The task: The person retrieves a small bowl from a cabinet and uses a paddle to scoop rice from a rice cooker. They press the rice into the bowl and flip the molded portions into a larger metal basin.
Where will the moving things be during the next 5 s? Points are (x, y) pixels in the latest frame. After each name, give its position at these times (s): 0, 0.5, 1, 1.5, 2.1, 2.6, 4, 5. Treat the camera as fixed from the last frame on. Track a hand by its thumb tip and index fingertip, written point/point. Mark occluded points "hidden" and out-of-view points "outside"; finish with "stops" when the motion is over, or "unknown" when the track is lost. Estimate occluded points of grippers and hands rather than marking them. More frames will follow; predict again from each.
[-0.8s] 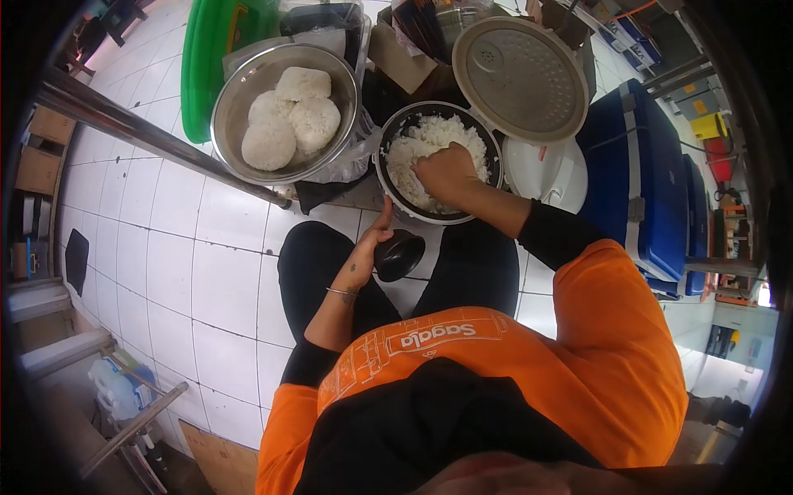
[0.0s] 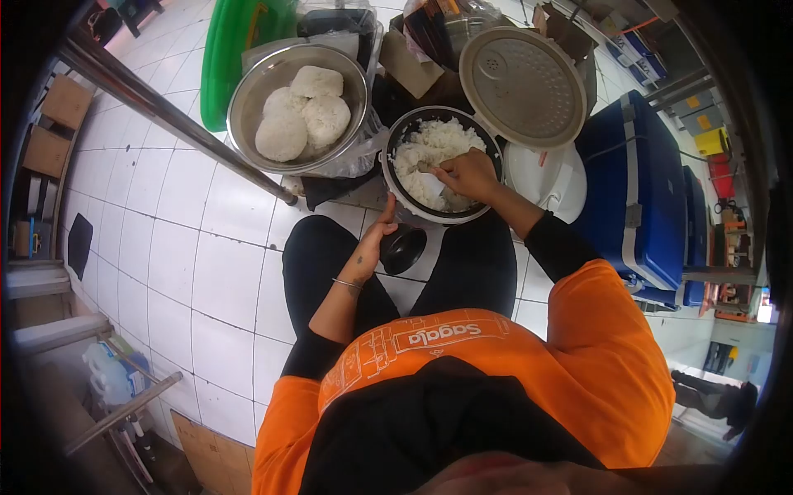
small black bowl: (403, 249) (423, 177) (425, 171) (380, 223) (391, 222) (390, 219) (397, 220) (446, 161)
white plastic rice paddle: (432, 181) (444, 174) (459, 166) (433, 143) (430, 161) (427, 174) (435, 175) (466, 173)
molded white rice portion: hidden hidden hidden (380, 223) (392, 221) (391, 219) (398, 218) (451, 161)
left hand: (392, 225)/(392, 196) (398, 155)/(423, 157) (403, 150)/(433, 147) (351, 209)/(381, 202) (366, 201)/(389, 190) (364, 199)/(388, 189) (375, 194)/(392, 184) (434, 134)/(443, 143)
right hand: (435, 172)/(443, 176) (493, 165)/(496, 162) (487, 178)/(489, 190) (451, 143)/(459, 140) (414, 173)/(417, 168) (437, 180)/(445, 176) (432, 178)/(439, 176) (492, 221)/(482, 198)

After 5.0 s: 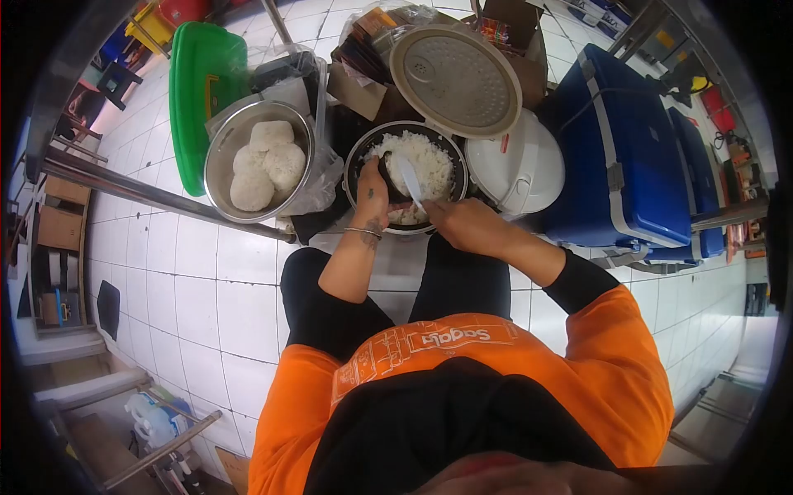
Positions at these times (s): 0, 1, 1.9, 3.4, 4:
small black bowl: (395, 176) (388, 192) (385, 186) (207, 171) (262, 254)
white plastic rice paddle: (411, 183) (404, 194) (398, 183) (397, 221) (289, 147)
molded white rice portion: (400, 174) hidden (392, 184) hidden (226, 159)
left hand: (374, 155)/(391, 159) (369, 166)/(385, 171) (364, 165)/(383, 169) (174, 180)/(204, 156) (234, 258)/(257, 232)
right hand: (447, 222)/(433, 202) (421, 211)/(437, 216) (417, 193)/(419, 210) (425, 242)/(424, 212) (305, 163)/(323, 151)

